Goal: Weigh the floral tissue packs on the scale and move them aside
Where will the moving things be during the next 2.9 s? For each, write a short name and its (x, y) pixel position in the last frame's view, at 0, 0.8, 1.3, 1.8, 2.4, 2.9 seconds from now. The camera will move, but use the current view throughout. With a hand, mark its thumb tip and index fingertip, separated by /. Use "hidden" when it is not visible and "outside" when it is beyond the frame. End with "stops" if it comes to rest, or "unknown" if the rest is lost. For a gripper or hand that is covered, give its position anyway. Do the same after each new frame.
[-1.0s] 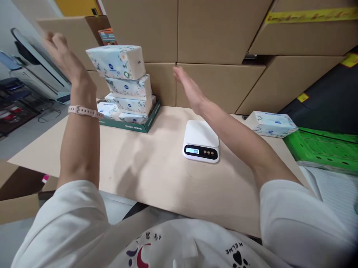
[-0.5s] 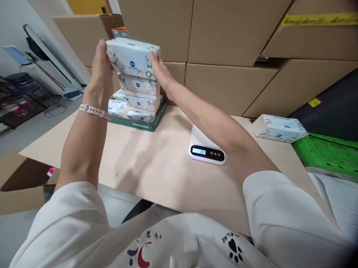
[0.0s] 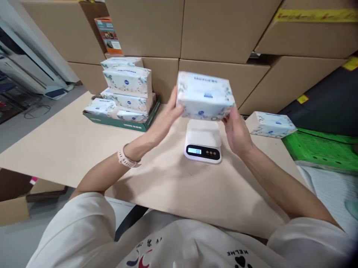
floral tissue pack: (205, 96) (208, 126) stops
left hand: (189, 103)/(190, 91) (184, 122)/(184, 119) (179, 127)/(180, 124) (180, 128)/(181, 125) stops
right hand: (232, 103)/(213, 95) (234, 132)/(229, 123) (237, 132)/(227, 127) (235, 132)/(225, 128) (235, 132)/(223, 130) (235, 132)/(223, 130)

